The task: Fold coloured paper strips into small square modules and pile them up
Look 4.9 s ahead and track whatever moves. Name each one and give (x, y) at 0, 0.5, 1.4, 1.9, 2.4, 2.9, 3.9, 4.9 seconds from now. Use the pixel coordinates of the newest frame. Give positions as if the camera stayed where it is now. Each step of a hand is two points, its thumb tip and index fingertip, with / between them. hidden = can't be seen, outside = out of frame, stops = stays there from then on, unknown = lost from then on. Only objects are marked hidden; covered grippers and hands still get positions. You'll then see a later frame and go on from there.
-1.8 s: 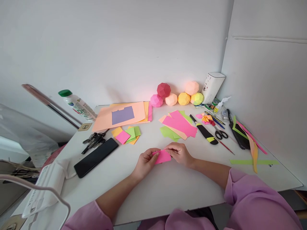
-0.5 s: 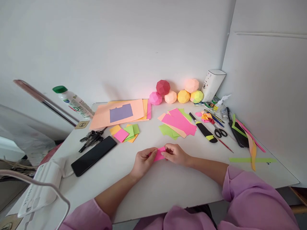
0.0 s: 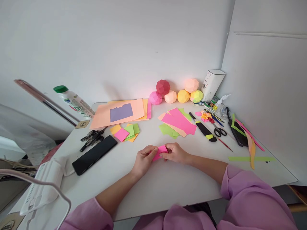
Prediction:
small folded pink paper: (160, 152) (161, 152) (161, 152) (159, 150) (160, 148) (161, 147) (158, 146) (160, 149)
left hand: (157, 149)/(160, 154) (157, 148)/(159, 155) (158, 150)/(160, 154) (160, 153)/(161, 149) (160, 154)/(160, 157) (160, 153)/(161, 154) (158, 152)/(157, 154) (161, 158)/(160, 158)

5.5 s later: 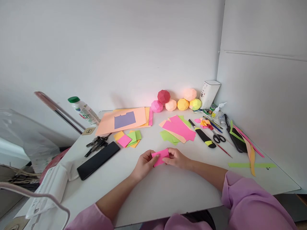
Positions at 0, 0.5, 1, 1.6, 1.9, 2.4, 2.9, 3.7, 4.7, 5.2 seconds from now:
small folded pink paper: (161, 157) (161, 167) (150, 152) (133, 137) stops
wide pink paper strip: (178, 130) (178, 130) (178, 130) (178, 130) (175, 130) (176, 129) (157, 156) (154, 157) (160, 161) (160, 163)
left hand: (159, 155)/(157, 159) (162, 160)/(159, 164) (146, 148)/(143, 153) (151, 151)/(152, 152) (156, 159)/(159, 160) (157, 155)/(159, 152) (150, 147)/(152, 144) (155, 153)/(159, 151) (161, 157)/(163, 156) (158, 154)/(159, 155)
right hand: (164, 159)/(163, 158) (164, 161)/(164, 161) (168, 156)/(167, 156) (174, 143)/(171, 143) (182, 136)/(180, 131) (181, 137)/(179, 141) (166, 155)/(166, 152) (162, 174)/(163, 173) (166, 155)/(165, 150) (165, 156)/(165, 157)

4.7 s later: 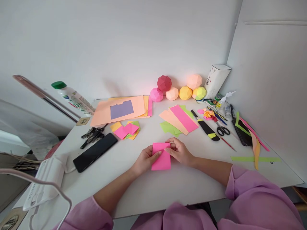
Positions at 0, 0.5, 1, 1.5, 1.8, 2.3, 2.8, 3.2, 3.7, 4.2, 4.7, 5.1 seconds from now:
right hand: (167, 149)/(166, 144) (166, 150)/(166, 151) stops

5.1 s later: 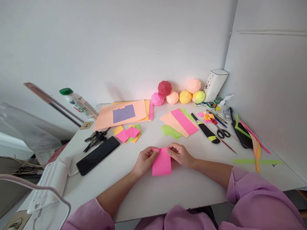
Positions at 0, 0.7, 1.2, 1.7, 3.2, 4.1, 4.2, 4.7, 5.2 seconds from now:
wide pink paper strip: (162, 162) (163, 170) (166, 156) (166, 146) (171, 179) (169, 181) (169, 180) (171, 177) (168, 156)
left hand: (159, 151)/(161, 152) (163, 156)/(163, 153) (163, 157)/(161, 162) (158, 149)/(157, 153) (164, 169)/(160, 169) (160, 169)/(158, 170) (160, 169)/(158, 170) (163, 164)/(161, 168) (161, 161)/(162, 175)
right hand: (167, 151)/(167, 153) (167, 156)/(168, 158) (172, 144)/(174, 147) (175, 138)/(176, 140) (166, 159)/(164, 159) (169, 159)/(168, 160) (168, 152)/(169, 154) (166, 160)/(167, 163) (172, 143)/(172, 147)

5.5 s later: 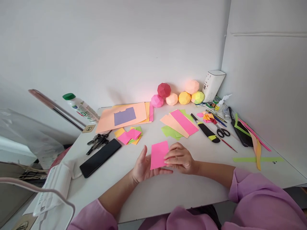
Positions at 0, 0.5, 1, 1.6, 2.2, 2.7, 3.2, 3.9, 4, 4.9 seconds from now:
wide pink paper strip: (160, 155) (159, 157) (161, 156) (163, 158) (164, 158) (164, 157) (165, 159) (165, 161) (166, 162) (167, 154)
left hand: (149, 146)/(170, 153) (158, 150)/(167, 149) (160, 157)/(166, 148) (162, 160)/(168, 149) (160, 161)/(167, 149) (163, 156)/(166, 153) (161, 153)/(164, 155) (161, 154)/(164, 156) (162, 155)/(165, 157) (167, 159)/(165, 163)
right hand: (168, 166)/(166, 165) (166, 170)/(166, 170) (169, 157)/(169, 160) (169, 152)/(169, 154) (168, 152)/(167, 154) (168, 152)/(168, 154) (168, 153)/(167, 155) (167, 154)/(168, 157) (167, 155)/(168, 158) (170, 149)/(172, 151)

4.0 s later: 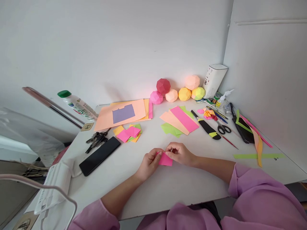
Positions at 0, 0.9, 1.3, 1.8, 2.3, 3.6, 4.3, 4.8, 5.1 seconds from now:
wide pink paper strip: (166, 160) (167, 152) (166, 152) (165, 148) (163, 148) (164, 150) (163, 151) (162, 150) (156, 145)
left hand: (162, 152)/(165, 154) (166, 157)/(165, 161) (166, 158)/(164, 161) (165, 154)/(165, 157) (164, 153)/(163, 155) (164, 156)/(164, 160) (164, 157)/(164, 156) (162, 156)/(162, 156) (159, 152)/(159, 153)
right hand: (167, 153)/(168, 156) (170, 146)/(171, 148) (169, 147)/(170, 148) (167, 155)/(166, 146) (168, 154)/(167, 144) (169, 148)/(166, 153) (166, 156)/(166, 149) (168, 152)/(167, 145) (171, 144)/(170, 139)

